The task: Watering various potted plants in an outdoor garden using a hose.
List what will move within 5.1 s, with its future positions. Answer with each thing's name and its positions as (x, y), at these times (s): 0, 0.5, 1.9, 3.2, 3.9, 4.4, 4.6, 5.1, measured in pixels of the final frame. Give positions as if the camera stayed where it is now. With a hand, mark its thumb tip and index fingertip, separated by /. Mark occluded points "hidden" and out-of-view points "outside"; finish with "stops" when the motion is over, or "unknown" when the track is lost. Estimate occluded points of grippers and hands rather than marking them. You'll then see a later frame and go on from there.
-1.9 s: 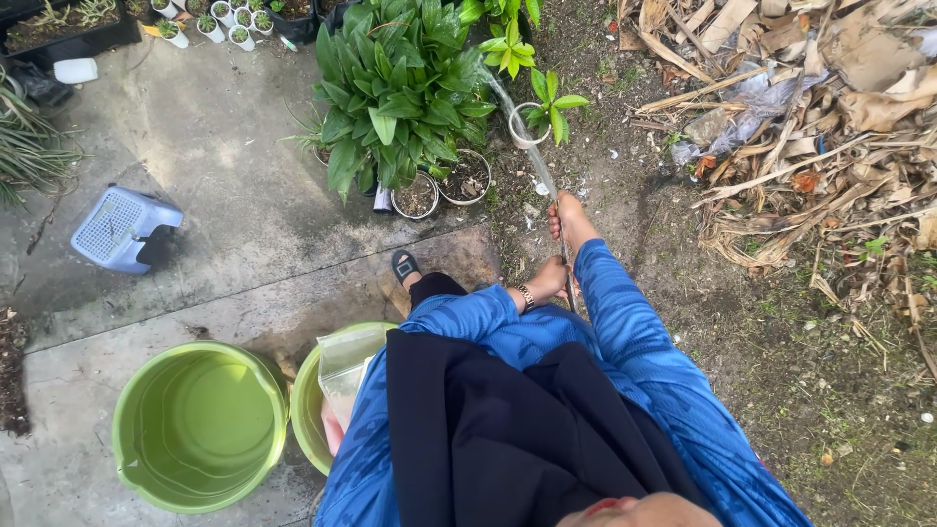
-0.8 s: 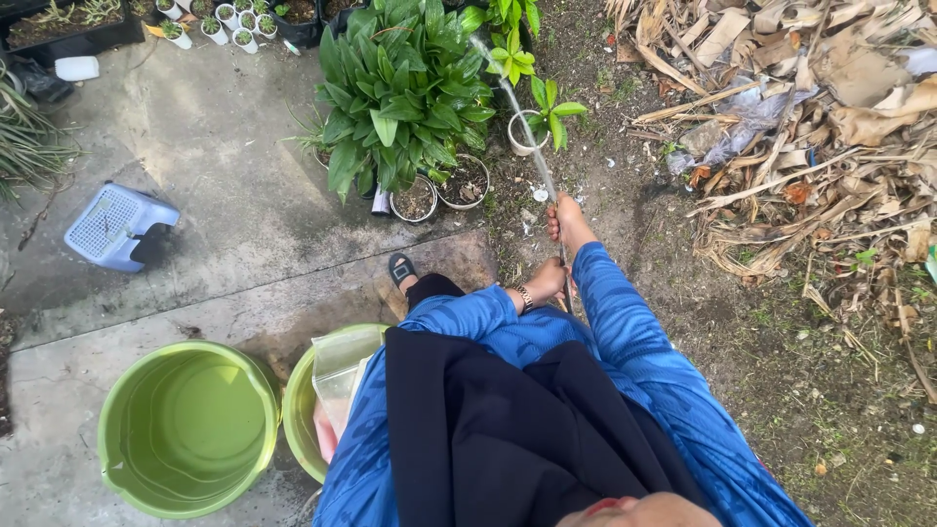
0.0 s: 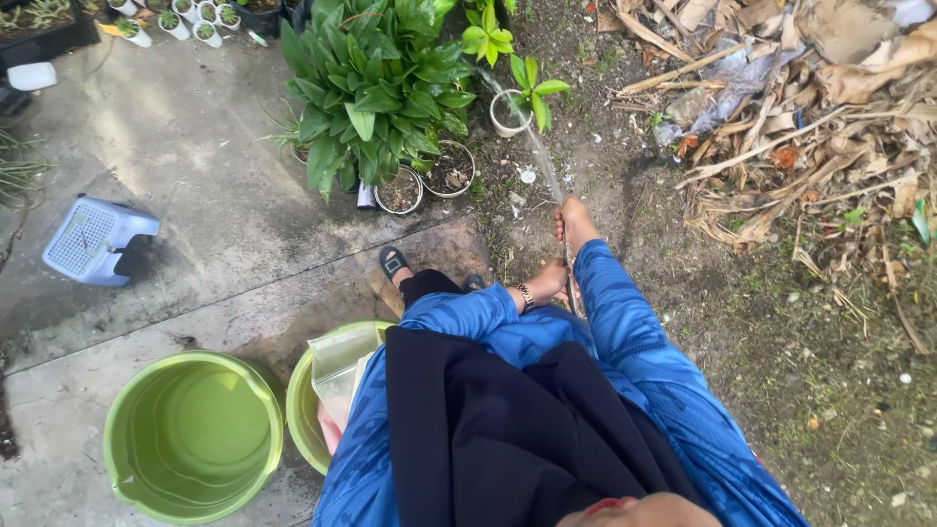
thin garden hose: (568, 262) (573, 268) (574, 258) (571, 251) (575, 250) (565, 245) (560, 245) (532, 229)
left hand: (572, 265)/(579, 270) (579, 270)/(582, 277) (578, 265)/(583, 271) (577, 258)/(582, 263) (578, 256)/(583, 262) (570, 253)/(578, 257) (566, 250)/(576, 253) (540, 237)/(544, 229)
right hand: (562, 198)/(559, 214) (575, 202)/(568, 220) (570, 204)/(566, 216) (570, 197)/(565, 209) (573, 194)/(568, 209) (555, 185)/(552, 205) (540, 186)/(542, 205) (501, 175)/(504, 191)

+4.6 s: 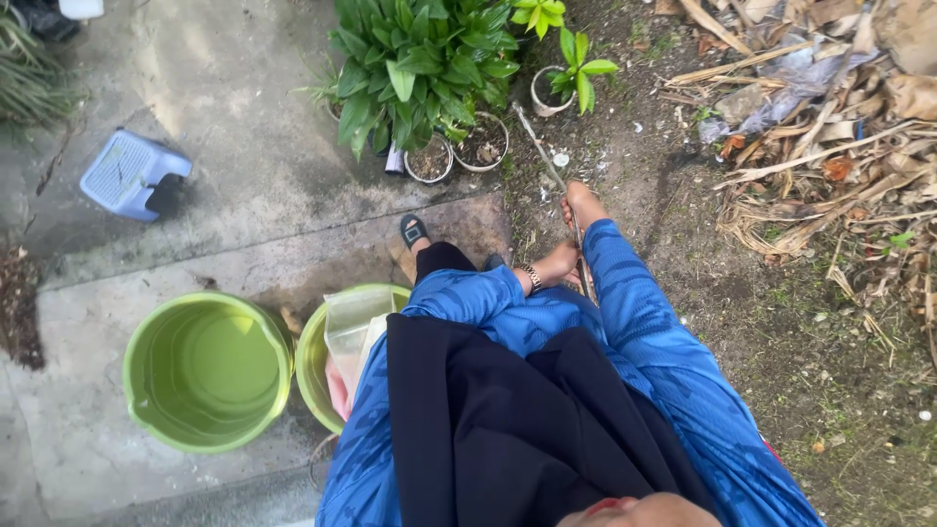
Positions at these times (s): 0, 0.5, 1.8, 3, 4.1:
thin garden hose: (578, 244) (552, 225) (545, 185) (550, 215) (531, 208)
left hand: (584, 250)/(594, 255) (559, 235)/(564, 226) (556, 187)/(564, 195) (564, 213)/(573, 220) (542, 203)/(552, 213)
right hand: (565, 182)/(565, 202) (527, 167)/(528, 184) (520, 131)/(523, 151) (528, 163)/(530, 184) (496, 161)/(501, 180)

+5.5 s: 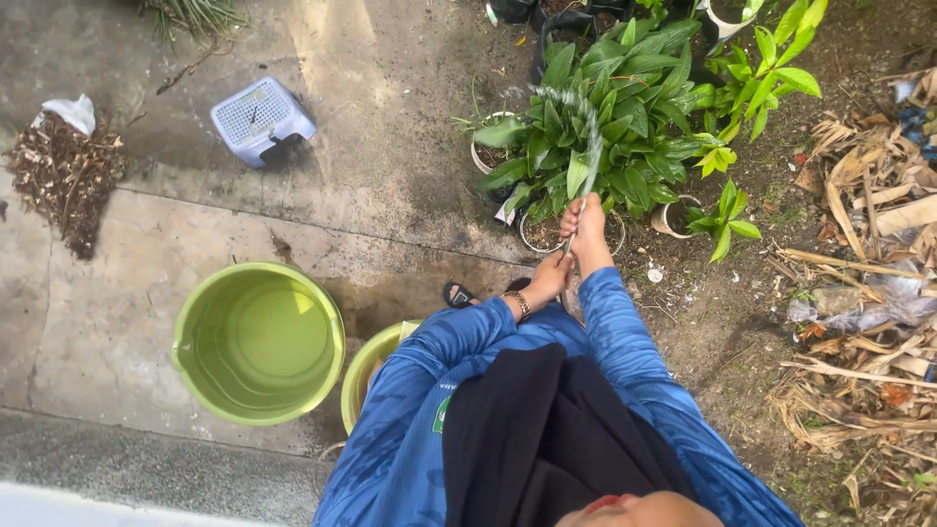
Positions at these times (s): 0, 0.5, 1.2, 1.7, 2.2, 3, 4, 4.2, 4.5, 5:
thin garden hose: (567, 249) (575, 245) (574, 249) (580, 242) stops
left hand: (572, 252)/(573, 267) (583, 248)/(584, 261) (597, 242)/(596, 259) stops
right hand: (587, 192)/(577, 209) (609, 191)/(593, 208) (595, 190)/(583, 207) (608, 185)/(595, 201) stops

